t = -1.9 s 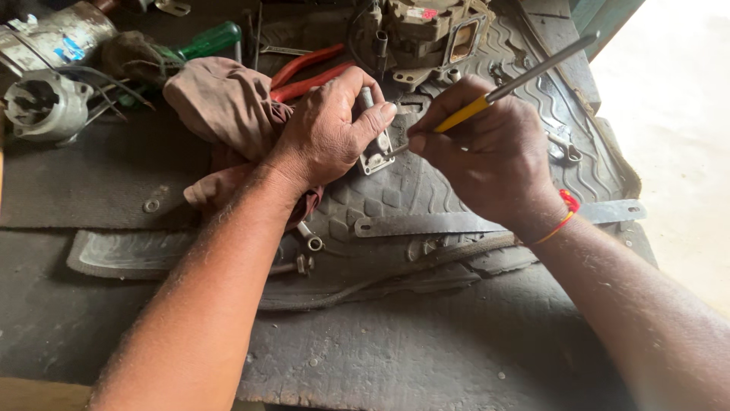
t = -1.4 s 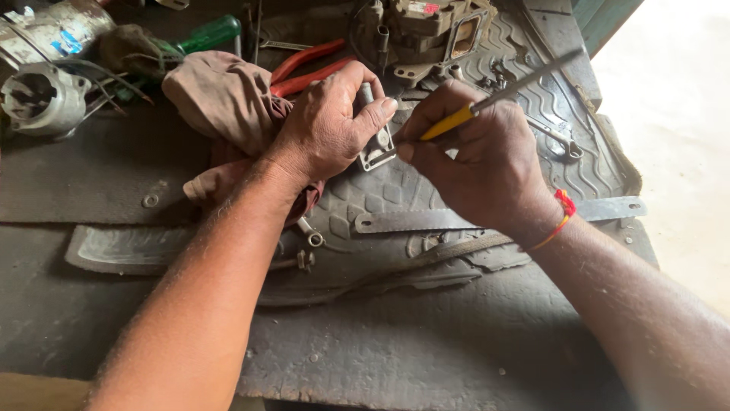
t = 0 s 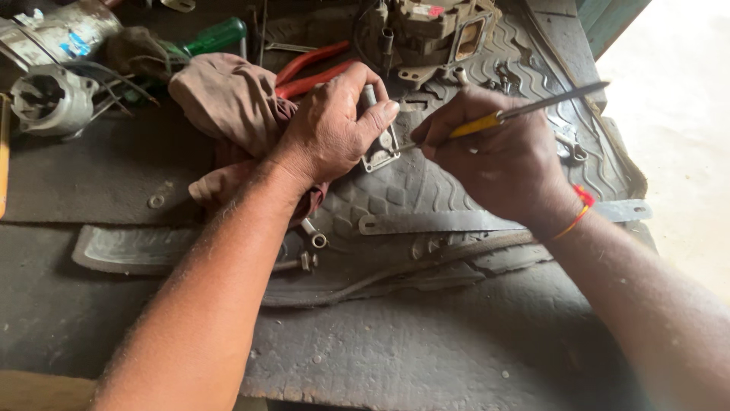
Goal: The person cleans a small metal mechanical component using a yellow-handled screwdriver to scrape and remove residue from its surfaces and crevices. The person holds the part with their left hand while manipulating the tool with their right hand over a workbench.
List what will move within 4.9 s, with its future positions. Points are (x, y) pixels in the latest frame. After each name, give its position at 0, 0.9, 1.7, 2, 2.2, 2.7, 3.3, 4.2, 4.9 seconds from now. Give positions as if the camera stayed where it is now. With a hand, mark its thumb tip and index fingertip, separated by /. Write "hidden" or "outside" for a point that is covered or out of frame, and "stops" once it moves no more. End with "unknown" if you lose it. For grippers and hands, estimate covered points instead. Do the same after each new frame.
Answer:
yellow-handled screwdriver: (492, 120) (505, 87) (478, 83) (460, 135) (473, 179) (532, 124) (582, 71) (513, 96) (512, 92)
right hand: (424, 149)/(434, 144) (438, 118)/(449, 106) (420, 123)/(432, 113) (412, 144)/(416, 143) (424, 168)/(429, 172) (458, 105)/(471, 107) (500, 96)/(514, 92) (435, 113)/(454, 109) (445, 116)/(461, 105)

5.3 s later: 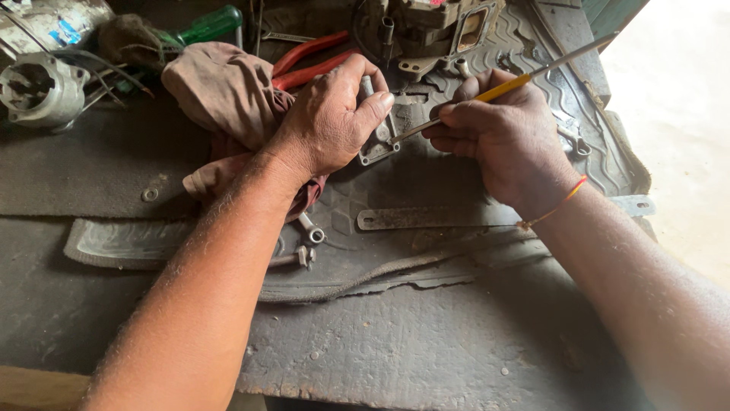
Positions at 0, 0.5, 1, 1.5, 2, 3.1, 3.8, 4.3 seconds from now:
small gray metal housing with tube: (379, 134) (380, 134) (381, 132) (383, 132) (387, 120) (367, 117) stops
yellow-handled screwdriver: (516, 82) (495, 84) (470, 175) (474, 190) (524, 129) (553, 61) (491, 120) (478, 119)
left hand: (391, 97)/(377, 91) (391, 98)/(378, 90) (389, 96)/(378, 90) (391, 97)/(378, 91) (392, 84)/(380, 84) (373, 88)/(353, 86) (381, 100)/(358, 88) (384, 101)/(362, 88)
right hand: (450, 109)/(466, 98) (427, 123)/(439, 114) (425, 159)/(425, 164) (423, 162)/(427, 163) (454, 102)/(464, 110) (479, 84)/(495, 81) (420, 137)/(431, 124) (414, 129)/(426, 124)

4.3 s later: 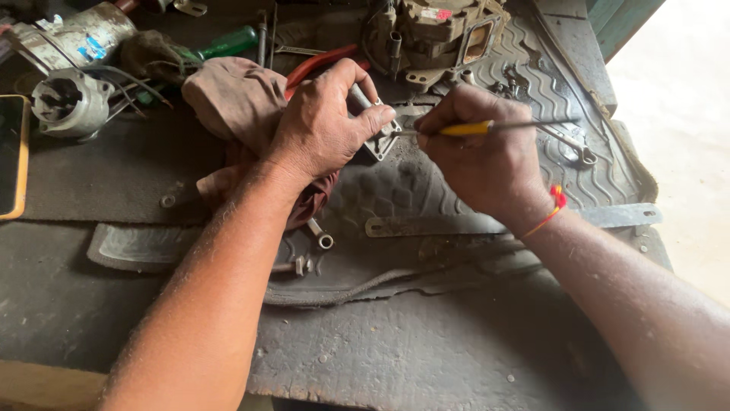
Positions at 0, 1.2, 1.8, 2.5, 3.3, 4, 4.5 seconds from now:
yellow-handled screwdriver: (481, 128) (494, 128) (481, 147) (503, 113) (488, 129) (481, 130) (476, 142)
left hand: (390, 111)/(369, 100) (392, 110)/(366, 100) (395, 108)/(368, 96) (396, 110)/(370, 99) (388, 106)/(360, 101) (376, 124)/(372, 93) (378, 122)/(371, 93)
right hand: (419, 138)/(430, 133) (418, 144)/(427, 135) (418, 156)/(419, 151) (432, 137)/(439, 128) (419, 148)/(428, 138) (413, 140)/(424, 134) (413, 144)/(423, 138)

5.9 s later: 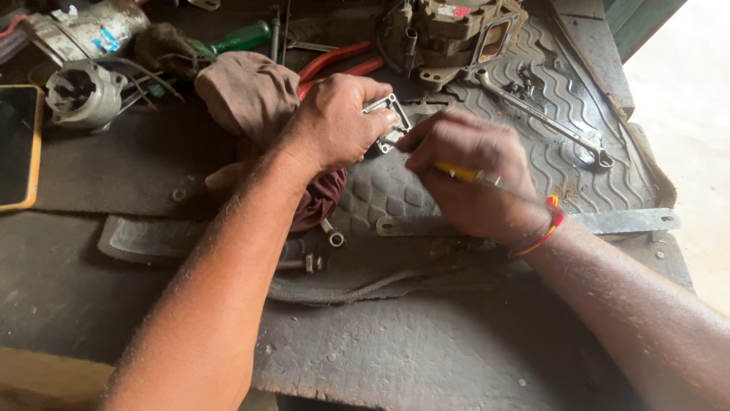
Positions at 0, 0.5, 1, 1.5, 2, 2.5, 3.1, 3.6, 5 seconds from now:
yellow-handled screwdriver: (471, 175) (492, 134) (494, 128) (499, 119) (528, 105) (513, 116) (513, 115) (498, 120) (528, 115)
left hand: (393, 113)/(389, 83) (395, 118)/(395, 81) (398, 121)/(401, 80) (392, 128)/(395, 90) (392, 115)/(385, 85) (398, 122)/(393, 91) (396, 125)/(391, 91) (405, 132)/(397, 87) (396, 117)/(396, 79)
right hand: (417, 167)/(419, 162) (419, 150)/(429, 143) (417, 147)/(430, 138) (420, 140)/(431, 131) (448, 120)/(461, 110) (443, 126)/(454, 116) (432, 131)/(446, 123) (424, 137)/(440, 130) (444, 123)/(453, 114)

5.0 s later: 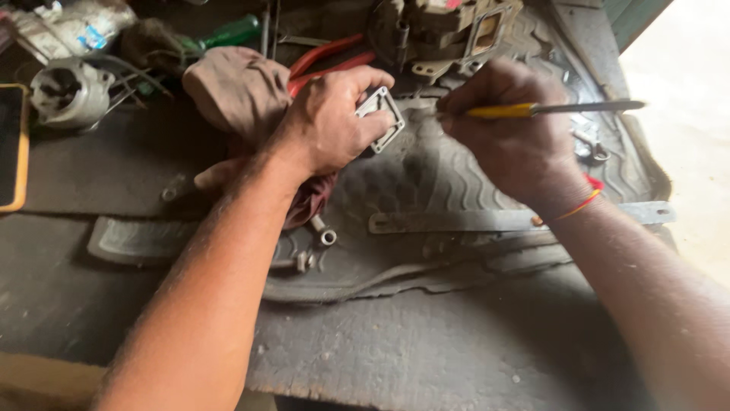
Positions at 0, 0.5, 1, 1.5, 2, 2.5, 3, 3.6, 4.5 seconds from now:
small gray metal housing with tube: (380, 119) (378, 123) (381, 121) (383, 120) (381, 123) (385, 124) (387, 124) (386, 131) (386, 134)
yellow-handled screwdriver: (522, 111) (491, 127) (490, 118) (503, 115) (485, 134) (538, 106) (527, 119) (488, 141) (494, 144)
left hand: (390, 115)/(390, 77) (391, 124)/(388, 84) (390, 126)/(389, 89) (392, 120)/(384, 83) (387, 121)/(385, 85) (390, 126)/(393, 84) (391, 142)/(391, 93) (390, 132)/(398, 103) (395, 114)/(392, 93)
right hand: (438, 121)/(447, 111) (420, 143)/(432, 134) (413, 144)/(425, 137) (427, 129)/(442, 122) (416, 132)/(430, 129) (450, 117)/(465, 110) (443, 122)/(460, 115) (422, 131)/(437, 123) (416, 160)/(428, 149)

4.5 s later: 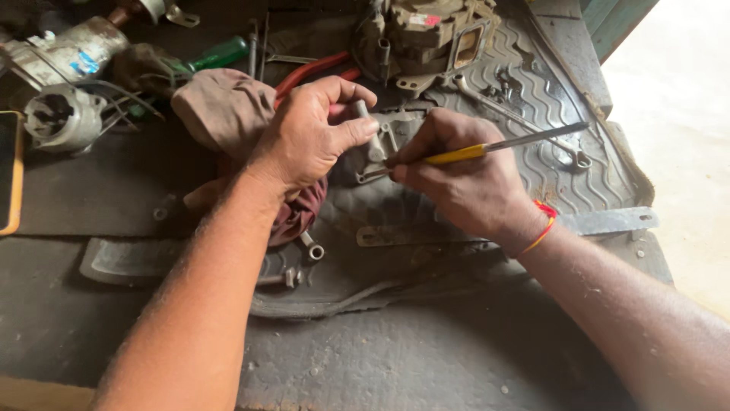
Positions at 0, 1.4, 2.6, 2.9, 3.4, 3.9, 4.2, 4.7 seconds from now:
small gray metal housing with tube: (371, 145) (368, 141) (369, 145) (366, 143) (370, 139) (378, 141) (379, 142) (385, 138)
yellow-handled screwdriver: (474, 152) (466, 148) (499, 119) (514, 110) (514, 121) (505, 117) (485, 130) (514, 100)
left hand: (378, 125)/(375, 105) (379, 118)/(371, 85) (384, 130)/(383, 98) (375, 123)/(375, 98) (392, 140)/(370, 82) (391, 188)/(375, 92) (393, 188)/(380, 88) (389, 186)/(396, 90)
right hand: (399, 170)/(411, 159) (399, 152)/(412, 144) (430, 135)/(445, 128) (441, 127)/(455, 116) (433, 133)/(443, 124) (427, 133)/(437, 122) (410, 139)/(421, 130) (438, 121)/(451, 112)

